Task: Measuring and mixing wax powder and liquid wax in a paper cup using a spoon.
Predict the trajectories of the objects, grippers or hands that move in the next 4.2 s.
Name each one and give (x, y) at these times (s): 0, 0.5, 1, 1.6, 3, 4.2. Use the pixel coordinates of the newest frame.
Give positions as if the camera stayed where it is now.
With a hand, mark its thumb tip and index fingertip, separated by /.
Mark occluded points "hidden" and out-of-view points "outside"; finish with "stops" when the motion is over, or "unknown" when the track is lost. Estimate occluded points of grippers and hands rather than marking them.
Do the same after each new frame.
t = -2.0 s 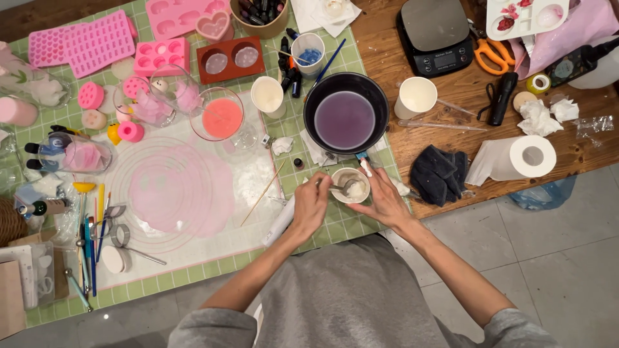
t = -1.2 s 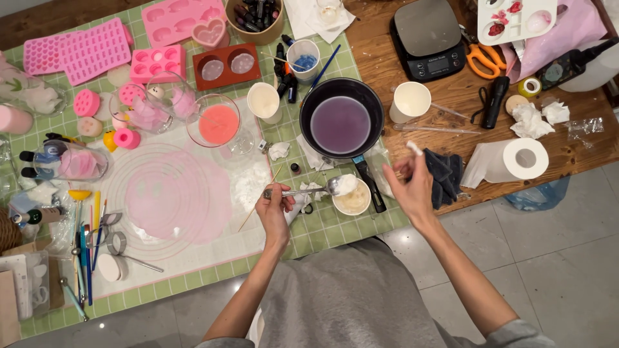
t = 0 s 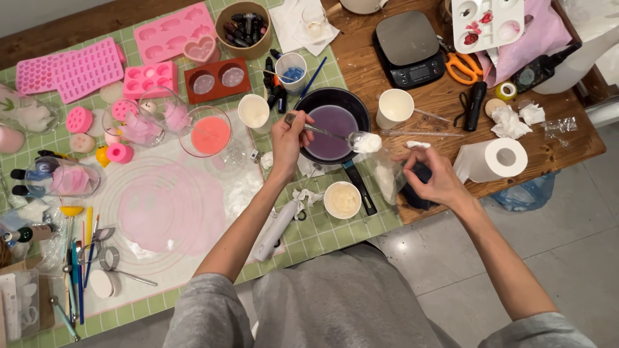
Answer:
metal spoon: (331, 134) (347, 116) (340, 110) (346, 105) (394, 156) (334, 208)
clear plastic piping bag: (387, 178) (381, 171) (390, 164) (387, 163) (397, 166) (368, 175)
left hand: (300, 112)/(311, 123) (322, 92)/(330, 104) (311, 87)/(321, 99) (319, 84)/(328, 95) (378, 159)/(390, 157) (323, 230)/(332, 227)
right hand: (405, 172)/(406, 147) (407, 162)/(408, 147) (426, 130)/(438, 115) (403, 145)/(428, 118) (407, 160)/(431, 126) (336, 226)/(357, 184)

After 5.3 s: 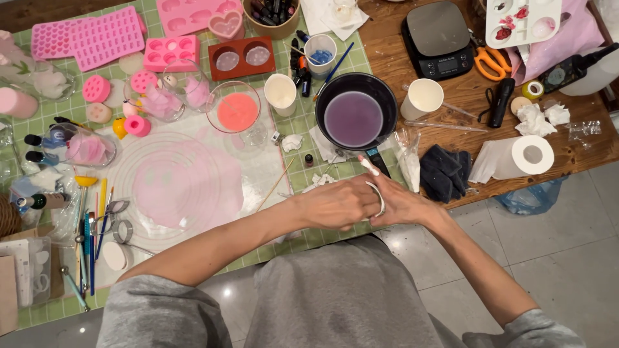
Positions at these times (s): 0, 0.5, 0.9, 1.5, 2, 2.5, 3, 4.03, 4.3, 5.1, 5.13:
metal spoon: hidden (352, 183) (335, 177) (359, 193) (353, 192) (332, 178) (361, 187) (338, 175) (324, 162) (355, 124) (351, 122)
paper cup of white wax paste: (374, 199) (371, 182) (374, 175) (378, 182) (366, 178) (381, 177) (410, 205) (395, 175) (489, 151) (482, 80) (482, 80)
left hand: (351, 221)/(365, 214) (339, 176)/(342, 182) (304, 171)/(319, 179) (355, 205)/(353, 204) (338, 196)/(343, 203) (291, 172)/(304, 181) (343, 180)/(345, 185) (297, 161)/(310, 173) (278, 152)/(292, 162) (318, 108)/(330, 120) (318, 106)/(329, 118)
right hand: (371, 226)/(363, 154) (367, 205)/(398, 140) (358, 194)/(411, 143) (357, 198)/(419, 158) (351, 198)/(377, 154) (379, 199)/(404, 130) (426, 213)/(379, 158) (379, 196)/(429, 147) (452, 155)/(535, 156) (460, 115)/(512, 98) (454, 117)/(496, 101)

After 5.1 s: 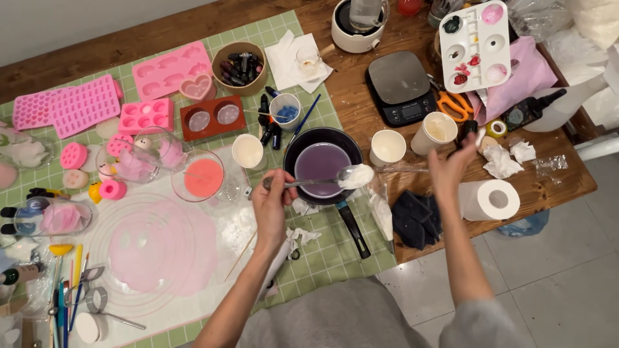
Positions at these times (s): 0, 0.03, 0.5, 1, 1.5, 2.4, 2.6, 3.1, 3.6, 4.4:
metal spoon: (315, 182) (312, 180) (337, 165) (380, 183) (380, 187) (374, 183) (366, 182) (364, 136) (395, 153) (488, 171)
white toilet paper roll: (489, 200) (489, 200) (489, 200) (489, 200) (489, 200) (489, 200) (489, 200) (489, 200) (486, 195) (473, 204)
piece of white tissue: hidden hidden hidden hidden hidden hidden hidden hidden (445, 200) (449, 239)
left hand: (278, 170)/(290, 180) (277, 167)/(290, 177) (312, 147)/(320, 159) (381, 179)/(379, 183) (379, 179)/(378, 177) (373, 166)/(371, 172) (359, 159)/(359, 169) (343, 116)/(347, 131) (366, 164)/(371, 155) (456, 189)/(462, 183)
right hand: (429, 151)/(475, 135) (423, 154)/(460, 138) (385, 180)/(418, 156) (389, 190)/(428, 167) (390, 192)/(421, 179) (383, 193)/(412, 179) (385, 192)/(415, 178) (408, 191)/(431, 178) (461, 185)/(461, 158) (448, 256)/(458, 253)

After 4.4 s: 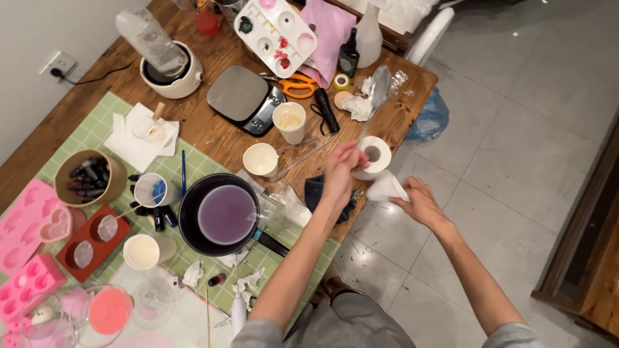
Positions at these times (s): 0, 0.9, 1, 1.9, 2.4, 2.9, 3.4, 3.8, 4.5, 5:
metal spoon: (368, 121) (367, 107) (364, 103) (365, 90) (384, 99) (389, 100) (387, 107) (360, 112) (383, 101) (365, 107)
white toilet paper roll: (370, 158) (379, 144) (382, 133) (417, 107) stops
piece of white tissue: (386, 189) (384, 198) (420, 176) (388, 98) (382, 88) (395, 73) (392, 77) (399, 71) (394, 81) (390, 61)
left hand: (355, 151)/(357, 142) (364, 133)/(362, 126) (361, 125)/(358, 119) (362, 108)/(361, 105) (382, 117)/(381, 118) (382, 121)/(380, 126) (376, 128)/(374, 133) (358, 136)/(357, 137) (374, 148)/(380, 113) (359, 134)/(358, 124)
right hand: (394, 203)/(400, 194) (389, 197)/(402, 196) (425, 172)/(418, 178) (391, 99)/(381, 105) (385, 82)/(375, 87) (404, 58)/(380, 68) (397, 60)/(382, 68) (395, 69)/(386, 70) (396, 72)/(385, 74) (394, 61)/(384, 57)

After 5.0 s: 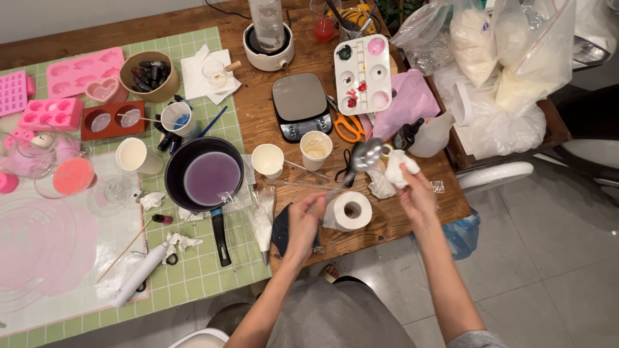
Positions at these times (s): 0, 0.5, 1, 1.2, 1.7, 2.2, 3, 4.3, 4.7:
metal spoon: (340, 184) (360, 182) (365, 191) (364, 191) (345, 194) (347, 198) (361, 187) (346, 190) (299, 183)
piece of white tissue: (399, 167) (389, 170) (382, 173) (385, 173) (381, 175) (374, 173) (388, 176) (377, 165) (394, 172)
left hand: (319, 199)/(325, 192) (339, 201)/(347, 195) (346, 211)/(349, 201) (345, 214)/(347, 203) (325, 205)/(329, 202) (331, 207)/(334, 205) (343, 214)/(348, 193) (331, 212)/(333, 200) (286, 214)/(289, 202)
right hand: (401, 169)/(399, 161) (383, 184)/(387, 154) (379, 177)/(377, 169) (382, 173)/(382, 166) (384, 176)/(385, 169) (372, 176)/(372, 174) (383, 181)/(385, 166) (373, 167)/(379, 164) (399, 170)/(403, 173)

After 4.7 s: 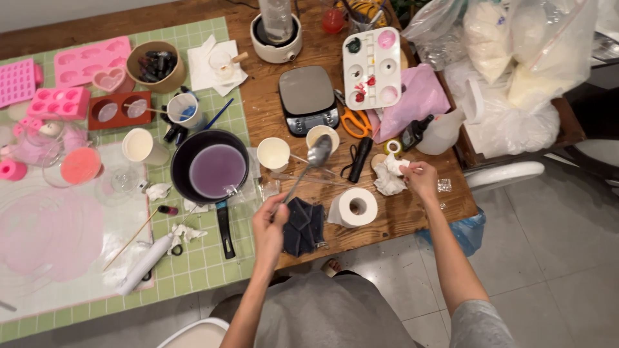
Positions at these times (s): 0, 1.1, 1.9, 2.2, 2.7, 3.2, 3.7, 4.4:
metal spoon: (301, 176) (226, 169) (359, 181) (362, 174) (359, 184) (338, 174) (332, 184) (314, 181)
white toilet paper roll: (355, 208) (352, 208) (340, 209) (344, 205) (332, 201) stops
piece of white tissue: (397, 166) (360, 167) stops
piece of white tissue: hidden hidden (354, 248) (353, 247) (375, 198) (340, 180) (346, 178) (329, 190)
left hand: (287, 207)/(291, 195) (220, 208)/(224, 206) (351, 203)/(354, 203) (353, 195)/(355, 196) (341, 202)/(340, 210) (314, 203)/(315, 204) (313, 206)/(316, 203) (299, 203)/(303, 202)
right hand: (401, 165)/(406, 168) (343, 199)/(342, 194) (358, 248)/(356, 235) (351, 249)/(362, 243) (402, 196)/(399, 186) (366, 165)/(365, 159) (360, 160)/(353, 160) (346, 151)/(338, 156)

